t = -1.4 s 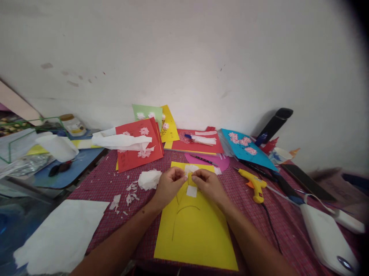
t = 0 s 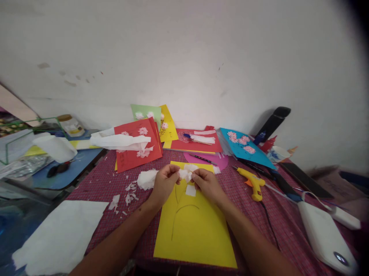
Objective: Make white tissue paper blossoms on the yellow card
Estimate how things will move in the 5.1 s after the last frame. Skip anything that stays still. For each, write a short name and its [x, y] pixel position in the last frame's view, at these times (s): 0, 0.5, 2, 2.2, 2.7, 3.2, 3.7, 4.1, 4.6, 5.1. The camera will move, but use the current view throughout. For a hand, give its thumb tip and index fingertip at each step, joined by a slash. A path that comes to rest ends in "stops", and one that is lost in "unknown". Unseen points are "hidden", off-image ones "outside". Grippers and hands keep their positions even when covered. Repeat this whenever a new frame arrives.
small white tissue square: hidden [180, 175] [173, 198] stops
left hand: [180, 174]/[179, 171] [177, 175]/[178, 173] [184, 179]/[183, 182] [184, 177]/[182, 183] [183, 175]/[181, 184] [185, 177]/[181, 186] [185, 176]/[181, 185] [185, 178]/[181, 183] [184, 178]/[182, 182] [186, 180]/[185, 183]
right hand: [192, 174]/[193, 180] [197, 173]/[196, 177] [189, 179]/[191, 185] [189, 178]/[191, 185] [191, 175]/[192, 178] [188, 181]/[189, 181] [191, 179]/[192, 184] stops

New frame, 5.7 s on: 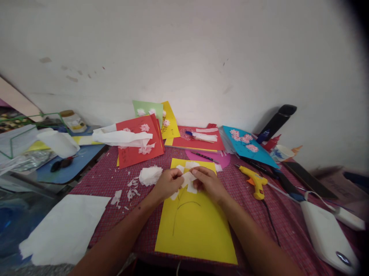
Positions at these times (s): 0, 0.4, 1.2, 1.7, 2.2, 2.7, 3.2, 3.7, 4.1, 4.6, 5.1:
small white tissue square: [192, 189] [192, 189] [192, 189] [192, 189] [192, 189] [192, 189] [191, 187] [191, 180] [193, 174] [189, 175] [189, 174]
small white tissue square: [188, 179] [186, 181] [185, 179] [188, 176] [175, 192] [175, 195] [156, 177] hidden hidden hidden hidden
small white tissue square: [174, 195] [174, 195] [174, 195] [174, 195] [174, 195] [175, 198] [156, 180] hidden hidden hidden hidden
left hand: [183, 179]/[182, 182] [182, 180]/[182, 182] [183, 178]/[181, 181] [187, 176]/[185, 182] [173, 192]/[171, 196] [173, 196]/[171, 195] [157, 184]/[153, 187] unknown
right hand: [193, 173]/[191, 176] [192, 179]/[190, 174] [196, 171]/[198, 178] [190, 179]/[192, 181] [193, 177]/[192, 179] [197, 185]/[196, 185] [198, 184]/[196, 185] [196, 178]/[195, 179] [196, 171]/[198, 176] [194, 172]/[196, 176] [193, 176]/[193, 173]

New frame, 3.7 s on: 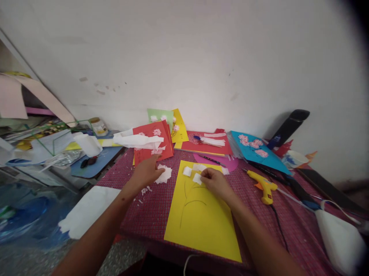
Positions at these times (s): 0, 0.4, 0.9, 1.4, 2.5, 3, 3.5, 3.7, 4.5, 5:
small white tissue square: [198, 179] [200, 173] [197, 174] [196, 173] [195, 172] [193, 173] [195, 173] stops

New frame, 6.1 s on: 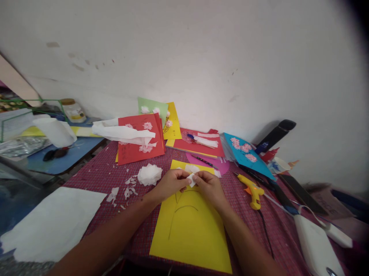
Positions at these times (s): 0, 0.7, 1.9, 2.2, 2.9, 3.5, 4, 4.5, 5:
small white tissue square: [191, 180] [191, 177] [191, 174] [190, 177] [191, 178] [188, 180] [154, 170] hidden hidden
left hand: [192, 181]/[192, 181] [191, 179]/[188, 184] [188, 172]/[184, 177] [188, 172]/[186, 175] [189, 174]/[192, 174] [190, 179]/[191, 175] [151, 169]/[153, 167] [161, 165]/[161, 156] [180, 175]/[184, 176]

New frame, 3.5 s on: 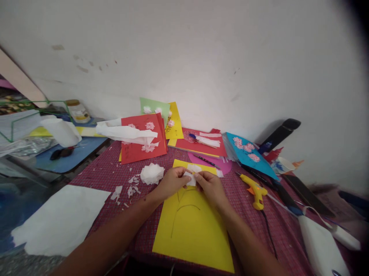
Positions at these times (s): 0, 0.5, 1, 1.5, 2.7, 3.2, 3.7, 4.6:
small white tissue square: [190, 179] [156, 170] hidden hidden hidden hidden hidden hidden
small white tissue square: hidden [182, 173] [182, 173] [185, 172] [185, 184] [194, 178] [193, 178] [191, 180]
left hand: [192, 178]/[193, 175] [154, 168]/[155, 166] [163, 164]/[163, 156] [182, 174]/[186, 175] [183, 183]/[183, 186] [191, 181]/[193, 182] [190, 179]/[194, 182] [190, 179]/[192, 178]

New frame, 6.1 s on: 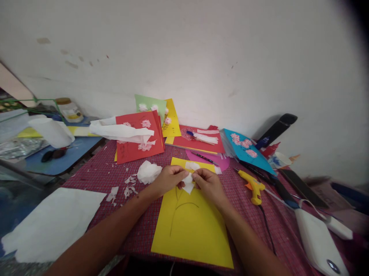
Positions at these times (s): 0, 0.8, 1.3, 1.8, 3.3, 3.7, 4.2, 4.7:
right hand: [194, 174]/[195, 180] [194, 175]/[196, 180] [197, 170]/[198, 178] [197, 171]/[198, 178] [193, 176]/[191, 181] [193, 178]/[190, 181] [192, 178]/[191, 183] [209, 169]/[207, 173]

